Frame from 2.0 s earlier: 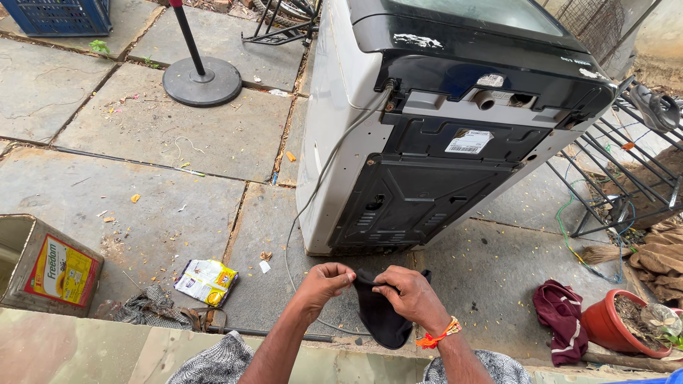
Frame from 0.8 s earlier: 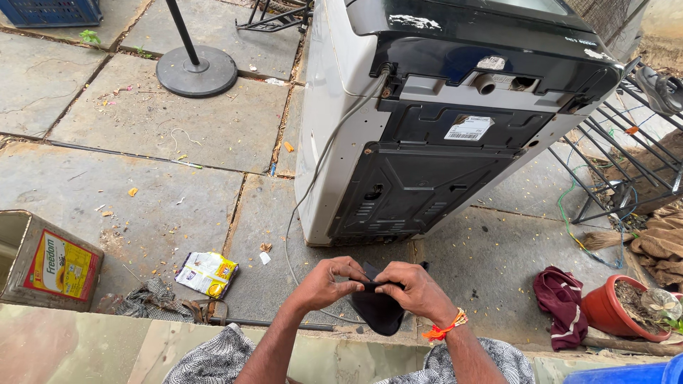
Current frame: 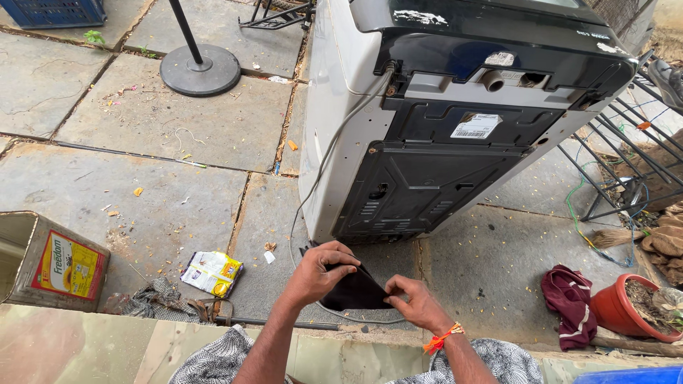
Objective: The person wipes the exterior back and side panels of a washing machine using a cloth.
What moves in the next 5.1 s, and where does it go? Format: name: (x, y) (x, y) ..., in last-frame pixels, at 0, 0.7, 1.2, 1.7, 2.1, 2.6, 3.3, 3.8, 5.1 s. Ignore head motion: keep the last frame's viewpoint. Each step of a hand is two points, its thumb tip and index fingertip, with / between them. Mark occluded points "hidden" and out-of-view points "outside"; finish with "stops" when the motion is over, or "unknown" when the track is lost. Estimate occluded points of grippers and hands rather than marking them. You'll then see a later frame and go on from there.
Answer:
black cloth: (353, 287) (366, 268) (320, 189) (322, 235) (334, 202) (350, 157) (344, 105) (328, 147) (318, 205)
left hand: (355, 271)/(358, 265) (335, 258)/(335, 254) (328, 210)/(311, 202) (332, 229)/(340, 222) (353, 201)/(356, 193) (385, 163)/(387, 157) (375, 111)/(374, 101) (345, 160)/(349, 156) (331, 213)/(333, 205)
right hand: (386, 300)/(389, 294) (409, 265)/(402, 258) (373, 213)/(364, 201) (351, 261)/(349, 257) (429, 107)/(429, 100) (434, 43)/(441, 20) (435, 46)/(439, 23) (431, 52)/(436, 34) (439, 62)/(440, 44)

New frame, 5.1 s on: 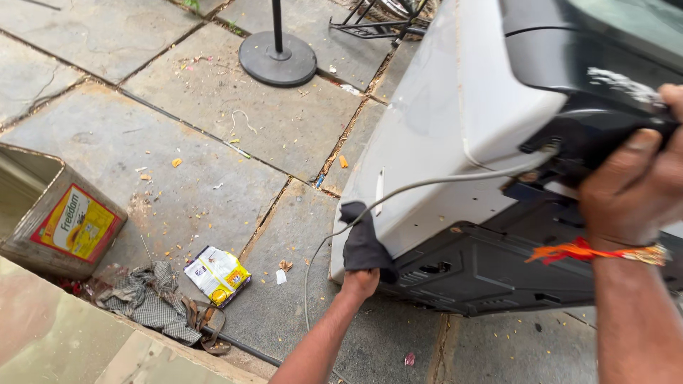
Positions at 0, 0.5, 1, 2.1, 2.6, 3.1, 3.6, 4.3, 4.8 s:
black cloth: (364, 243) (362, 253) (374, 237) (428, 183) (442, 214) (444, 141) (445, 142) (386, 154) (380, 212)
left hand: (376, 257)/(381, 248) (374, 268)/(376, 247) (387, 258)/(400, 255) (449, 214)/(456, 219) (478, 240)/(493, 247) (460, 179)/(475, 162) (458, 171)/(466, 155) (393, 170)/(400, 156) (390, 228)/(386, 214)
right hand: (647, 145)/(653, 115) (641, 149)/(641, 131) (640, 136)/(651, 105) (659, 135)/(680, 101) (671, 139)/outside (669, 136)/outside (669, 136)/outside (658, 139)/(670, 104) (659, 139)/(668, 105)

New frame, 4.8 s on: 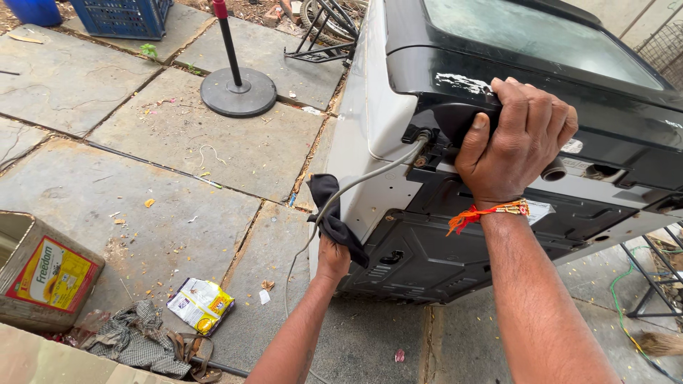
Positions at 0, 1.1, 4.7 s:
black cloth: (333, 215) (322, 240) (322, 276)
left hand: (343, 228)/(339, 216) (327, 244)/(328, 237) (319, 276)/(327, 265)
right hand: (486, 115)/(495, 90) (482, 125)/(489, 104) (467, 137)/(472, 117)

